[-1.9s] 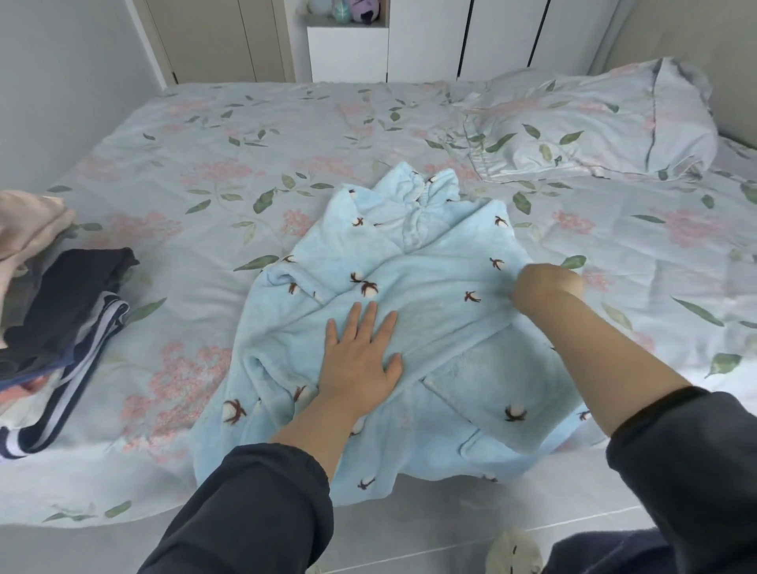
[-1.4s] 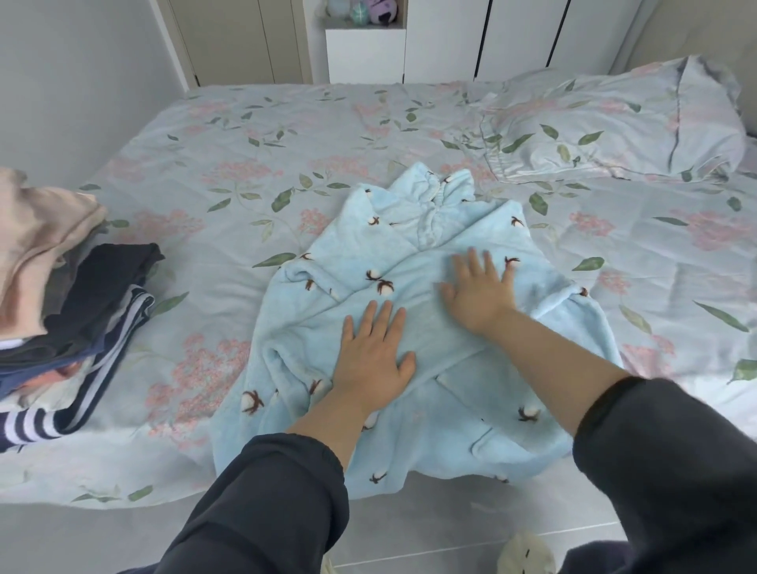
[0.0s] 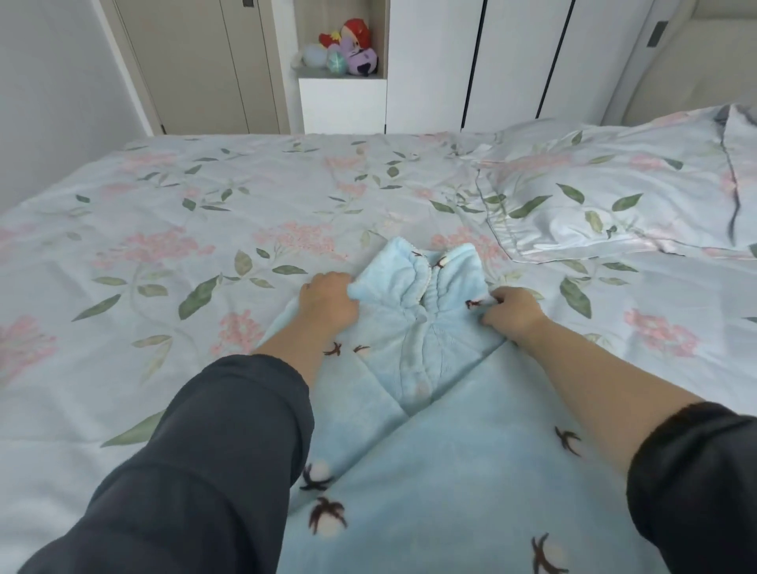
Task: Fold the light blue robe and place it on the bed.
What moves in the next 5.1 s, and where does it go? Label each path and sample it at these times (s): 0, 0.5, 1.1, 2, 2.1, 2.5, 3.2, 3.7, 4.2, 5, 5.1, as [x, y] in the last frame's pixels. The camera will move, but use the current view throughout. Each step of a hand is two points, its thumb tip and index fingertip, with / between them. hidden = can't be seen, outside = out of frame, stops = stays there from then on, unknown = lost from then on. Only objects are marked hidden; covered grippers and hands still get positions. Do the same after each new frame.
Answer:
light blue fleece robe: [432, 456] [421, 549] [419, 550] [418, 461] [414, 413] [405, 473] outside outside outside [425, 533] [414, 454]
left hand: [351, 293]/[350, 280] [289, 333]/[307, 336] [358, 387]/[340, 339] [303, 269]/[290, 251] [288, 206]/[276, 190] [247, 269]/[251, 251] [315, 398]/[310, 411] [355, 443]/[341, 372] [254, 419]/[239, 370] [254, 363]/[251, 318] [237, 316]/[230, 272]
right hand: [484, 317]/[480, 311] [541, 357]/[518, 358] [505, 370]/[522, 388] [515, 254]/[506, 239] [517, 191]/[506, 177] [512, 255]/[505, 238] [572, 528]/[526, 510] [467, 419]/[476, 367] [558, 425]/[580, 385] [553, 353]/[539, 335] [564, 303]/[544, 283]

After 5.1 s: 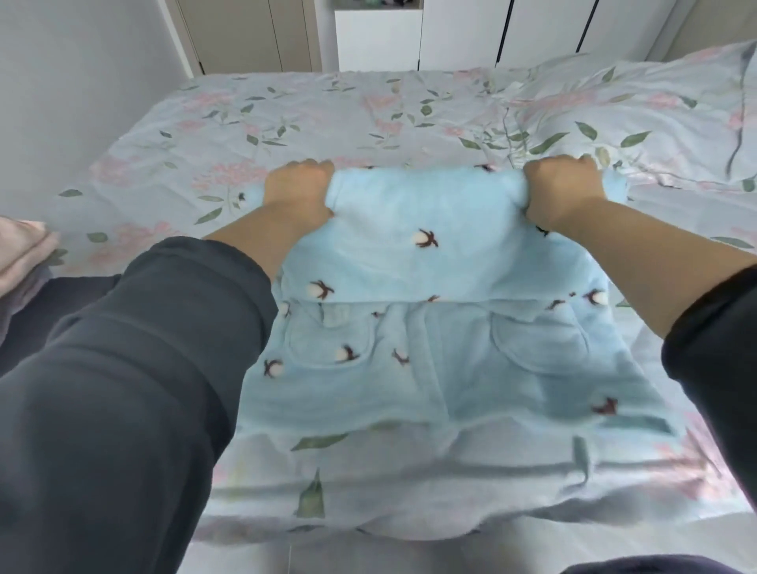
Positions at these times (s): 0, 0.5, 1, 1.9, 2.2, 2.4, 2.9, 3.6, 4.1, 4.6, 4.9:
light blue fleece robe: [438, 302] [437, 304] [433, 303] [432, 273] [427, 271] [426, 268] [429, 304] [427, 285] stops
left hand: [326, 212]/[320, 182] [286, 233]/[303, 187] [363, 259]/[358, 207] [364, 183]/[351, 149] [388, 172]/[388, 169] [382, 158]/[392, 159] [372, 254]/[385, 261] [310, 183]/[290, 168] [372, 193]/[365, 177] [350, 212]/[366, 179] [348, 204]/[351, 193]
right hand: [546, 206]/[534, 192] [577, 236]/[579, 200] [484, 258]/[497, 214] [488, 172]/[506, 153] [447, 171]/[448, 175] [455, 153]/[442, 159] [504, 242]/[490, 255] [520, 211]/[535, 190] [469, 198]/[475, 183] [465, 205]/[445, 173] [465, 199]/[458, 186]

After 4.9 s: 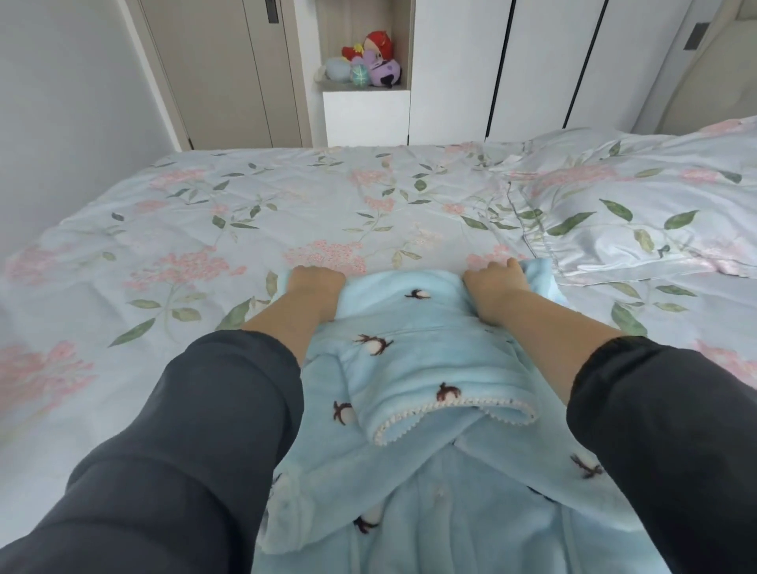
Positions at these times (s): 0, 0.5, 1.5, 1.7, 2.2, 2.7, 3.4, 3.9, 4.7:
light blue fleece robe: [438, 426] [450, 451] outside outside outside outside outside outside [480, 387]
left hand: [326, 308]/[332, 292] [265, 251]/[283, 235] outside/[349, 551] outside/[410, 483] [422, 569]/[397, 472] [418, 567]/[392, 471] [246, 508]/[233, 448] [322, 546]/[363, 480] [128, 453]/[158, 377]
right hand: [483, 299]/[470, 281] [580, 249]/[562, 213] outside outside [610, 471]/[608, 420] outside [493, 538]/[494, 454] [616, 539]/[512, 421] outside

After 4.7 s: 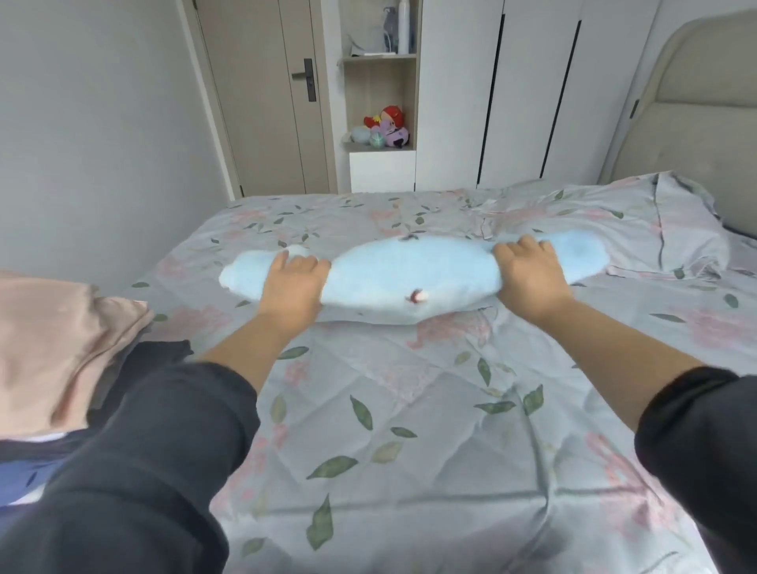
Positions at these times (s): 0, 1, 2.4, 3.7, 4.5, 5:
light blue fleece robe: [414, 278] [422, 381] [417, 384] [428, 385] stops
left hand: [303, 300]/[314, 276] [373, 346]/[370, 329] [287, 392]/[266, 407] [484, 378]/[474, 378] [424, 362]/[422, 325] [394, 327]/[399, 302]
right hand: [514, 285]/[506, 263] [535, 326]/[544, 335] [405, 356]/[416, 330] [514, 345]/[487, 363] [477, 365]/[486, 361] [486, 355]/[487, 375]

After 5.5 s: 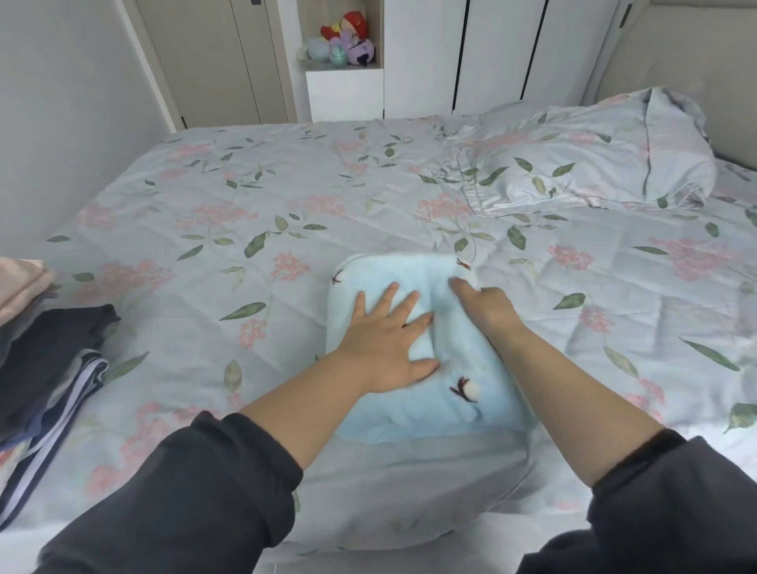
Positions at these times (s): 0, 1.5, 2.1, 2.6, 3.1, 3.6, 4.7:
light blue fleece robe: [420, 349] [423, 349] [394, 333] [238, 294] [180, 378] [163, 382] [169, 388]
left hand: [434, 358]/[430, 307] [419, 353]/[424, 310] [310, 328]/[332, 338] [134, 332]/[166, 333] [172, 352]/[154, 315] [135, 369]/[129, 326] [125, 394]/[130, 345]
right hand: [456, 277]/[457, 301] [451, 340]/[455, 346] [422, 306]/[416, 305] [281, 287]/[271, 278] [239, 338]/[270, 310] [156, 336]/[164, 302] [151, 336]/[171, 305]

